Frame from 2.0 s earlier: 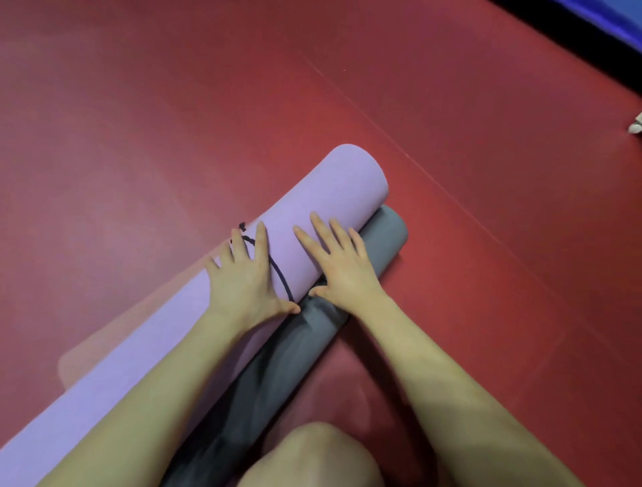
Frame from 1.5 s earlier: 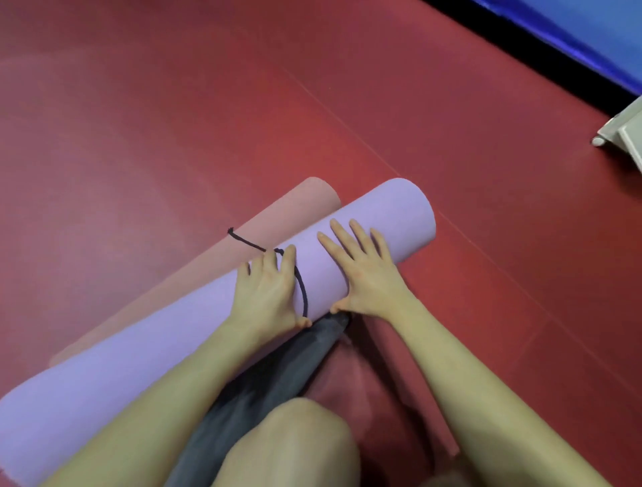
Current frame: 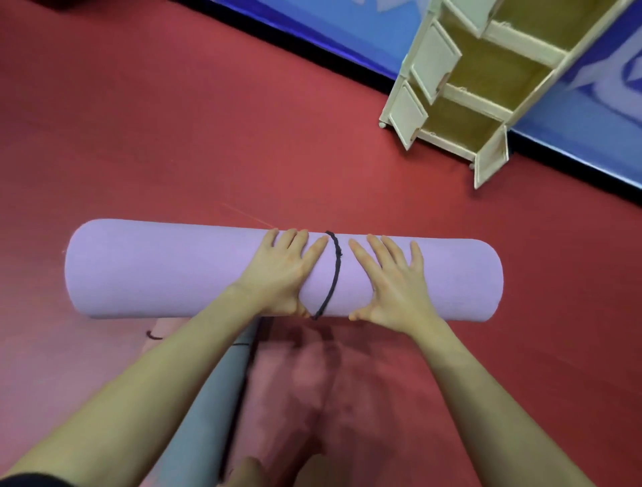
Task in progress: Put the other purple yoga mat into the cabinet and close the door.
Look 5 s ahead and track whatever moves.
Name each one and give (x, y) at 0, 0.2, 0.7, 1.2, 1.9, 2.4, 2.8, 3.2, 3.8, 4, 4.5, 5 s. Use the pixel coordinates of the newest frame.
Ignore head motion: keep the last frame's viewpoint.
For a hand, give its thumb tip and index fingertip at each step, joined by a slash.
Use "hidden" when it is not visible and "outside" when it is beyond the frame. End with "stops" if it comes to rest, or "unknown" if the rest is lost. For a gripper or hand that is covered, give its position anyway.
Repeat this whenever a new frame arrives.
purple rolled yoga mat: (286, 273) (342, 200) (562, 24) outside outside outside outside outside outside outside outside (522, 8)
left hand: (301, 324)/(309, 243) (350, 275)/(365, 178) (527, 115)/(549, 30) (557, 10)/outside outside outside (564, 4)/outside (512, 10)/outside (523, 19)/(542, 1) (515, 17)/outside (506, 24)/outside (489, 36)/outside
right hand: (353, 326)/(356, 245) (410, 288)/(426, 186) (565, 148)/(594, 53) (585, 35)/outside outside (613, 1)/outside (572, 25)/outside (529, 21)/outside (530, 38)/(554, 13) (524, 35)/(548, 8) (522, 35)/outside (514, 51)/(543, 13)

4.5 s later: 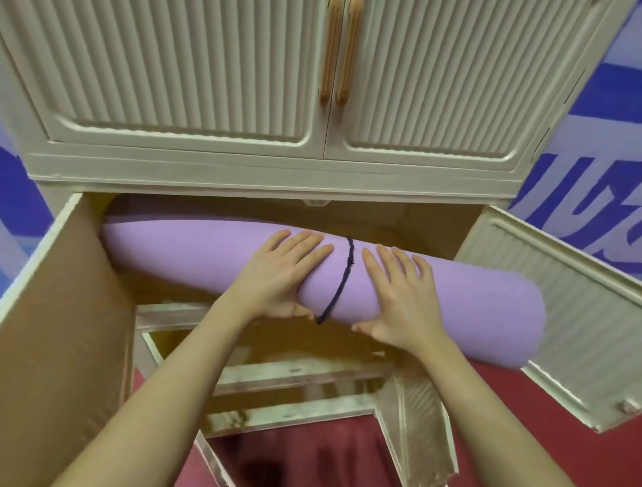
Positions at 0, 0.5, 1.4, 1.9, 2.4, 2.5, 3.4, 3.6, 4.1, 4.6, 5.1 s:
purple rolled yoga mat: (326, 278) (328, 282) (328, 270) (309, 264) (311, 261) (306, 259) (286, 253) (279, 258) (278, 261) (292, 266) (369, 251)
left hand: (310, 319)/(325, 244) (289, 325)/(313, 256) (284, 298)/(302, 237) (277, 295)/(279, 237) (326, 313)/(336, 247) (339, 305)/(354, 242) (334, 283)/(345, 228) (335, 288)/(345, 236) (337, 277)/(335, 253) (258, 292)/(241, 252) (254, 268)/(241, 254)
right hand: (357, 334)/(368, 255) (357, 343)/(373, 282) (351, 319)/(363, 269) (337, 300)/(337, 249) (368, 306)/(380, 252) (378, 307)/(395, 249) (372, 283)/(385, 232) (370, 284)/(379, 238) (360, 280)/(370, 246) (313, 287)/(322, 258) (326, 279)/(330, 256)

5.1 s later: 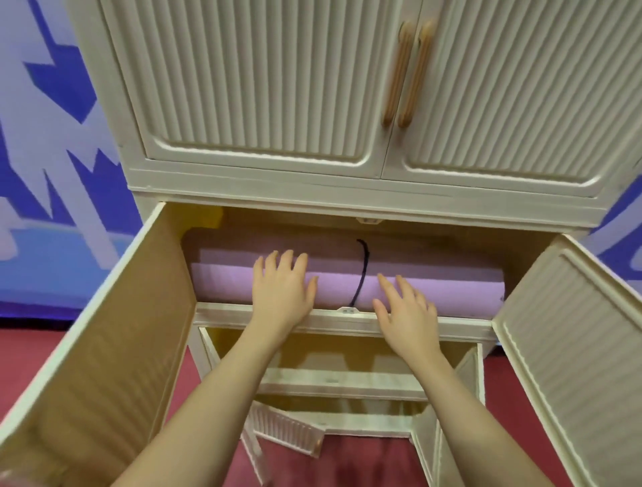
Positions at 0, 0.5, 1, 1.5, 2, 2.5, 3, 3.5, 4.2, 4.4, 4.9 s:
cream ribbed cabinet door: (115, 346) (115, 346) (222, 312) (263, 280) (270, 273) (254, 269) stops
cream ribbed cabinet door: (577, 351) (577, 351) (577, 351) (577, 351) (577, 351) (619, 384) (562, 359) (482, 293) (460, 280) (435, 283) (435, 283)
left hand: (309, 282)/(297, 266) (228, 248)/(225, 241) (187, 259)/(234, 246) (283, 265)/(281, 247) (306, 270)/(296, 242) (520, 261)/(484, 250) (635, 296)/(562, 275) (450, 308)/(438, 264) (349, 306)/(362, 264) (375, 279)/(377, 246) outside
right hand: (377, 299)/(383, 276) (324, 276)/(325, 261) (230, 305)/(237, 291) (339, 295)/(328, 240) (363, 294)/(350, 245) (603, 266)/(572, 252) outside/(577, 280) (506, 299)/(482, 265) (438, 322)/(423, 266) (449, 313)/(430, 278) outside

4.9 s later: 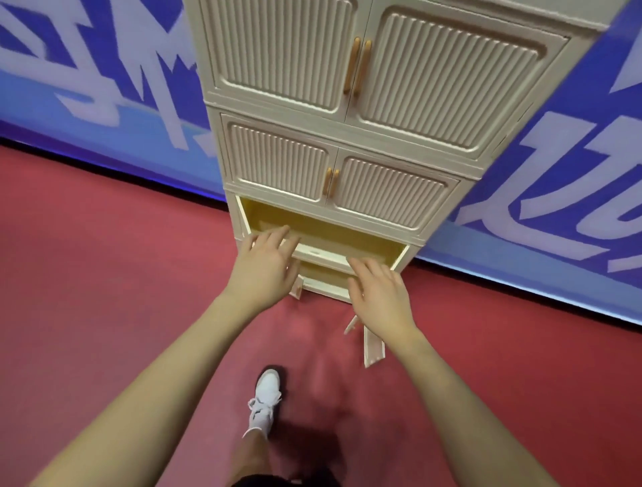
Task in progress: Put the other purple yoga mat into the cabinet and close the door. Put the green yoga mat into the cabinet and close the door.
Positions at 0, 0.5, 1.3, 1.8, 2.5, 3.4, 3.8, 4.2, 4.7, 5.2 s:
left hand: (294, 263)/(291, 250) outside unknown
right hand: (353, 280)/(348, 263) outside/(225, 465) outside unknown

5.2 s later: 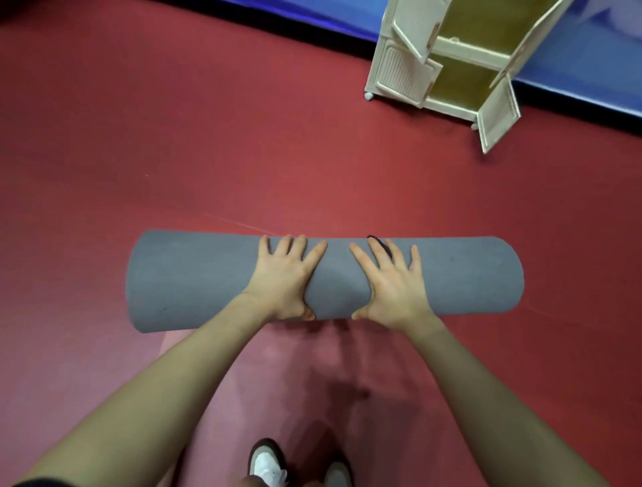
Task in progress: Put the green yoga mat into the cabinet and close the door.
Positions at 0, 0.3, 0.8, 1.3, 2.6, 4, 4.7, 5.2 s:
gray-green rolled yoga mat: (326, 278) (403, 171) outside outside outside (463, 47) (441, 48) (443, 45)
left hand: (317, 312)/(322, 235) (376, 232)/(404, 113) (575, 44)/outside outside outside (446, 53)/(468, 34) (423, 53)/(447, 28) (425, 51)/(452, 26)
right hand: (349, 313)/(353, 239) (422, 246)/(447, 130) (618, 78)/outside outside outside (444, 73)/(473, 50) (427, 67)/(452, 44) (435, 76)/(462, 53)

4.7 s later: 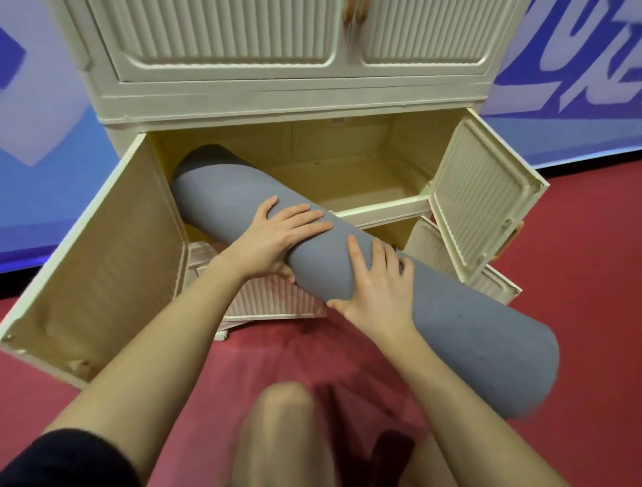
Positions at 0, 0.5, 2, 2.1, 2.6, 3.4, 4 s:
gray-green rolled yoga mat: (346, 271) (338, 256) (331, 222) (331, 213) (318, 186) (320, 189) (324, 183)
left hand: (300, 281)/(326, 221) (299, 271)/(328, 208) (328, 248)/(328, 195) (328, 239)/(324, 186) (319, 210)/(307, 160) (307, 227)/(311, 173) (307, 214)/(309, 163)
right hand: (330, 308)/(356, 245) (357, 313)/(383, 249) (382, 277)/(407, 218) (382, 262)/(403, 203) (369, 216)/(377, 160) (373, 224)/(389, 172) (373, 207)/(382, 156)

